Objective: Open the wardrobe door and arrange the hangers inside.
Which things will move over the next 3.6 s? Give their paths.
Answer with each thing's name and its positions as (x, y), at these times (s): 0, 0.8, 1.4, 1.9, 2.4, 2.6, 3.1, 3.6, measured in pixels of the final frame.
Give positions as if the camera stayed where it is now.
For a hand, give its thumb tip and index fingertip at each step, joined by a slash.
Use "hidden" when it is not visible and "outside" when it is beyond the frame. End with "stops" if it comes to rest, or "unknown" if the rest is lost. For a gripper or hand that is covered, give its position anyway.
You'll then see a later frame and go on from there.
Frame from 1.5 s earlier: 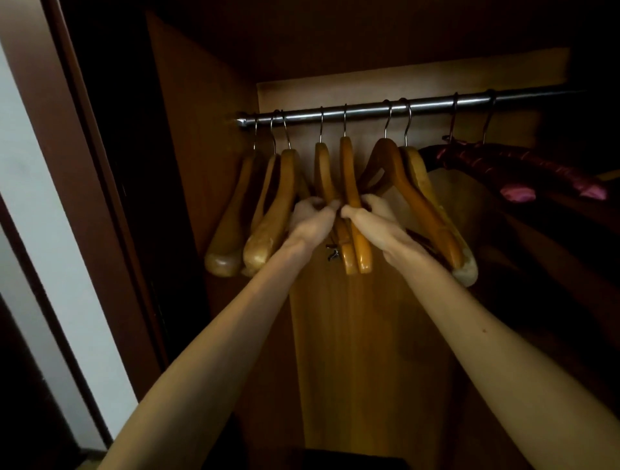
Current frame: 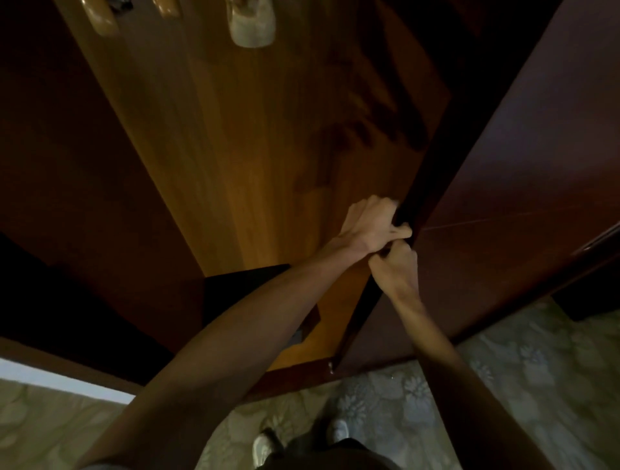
dark red-brown sliding wardrobe door: (412, 213) (397, 196) (374, 213) (352, 214) (308, 229) (288, 241) (238, 255) (203, 251)
left hand: (408, 222)/(396, 216) (377, 227)/(363, 214) (345, 228)/(328, 225) (305, 240)/(272, 255) (220, 249)/(195, 270) (178, 254)/(174, 276) (108, 294)/(104, 316) (88, 301)/(94, 319)
right hand: (377, 260)/(373, 251) (371, 271)/(367, 266) (354, 271)/(357, 274) (311, 282)/(320, 292) (238, 292)/(255, 308) (207, 299)/(222, 312) (135, 315)/(151, 309) (95, 331)/(106, 324)

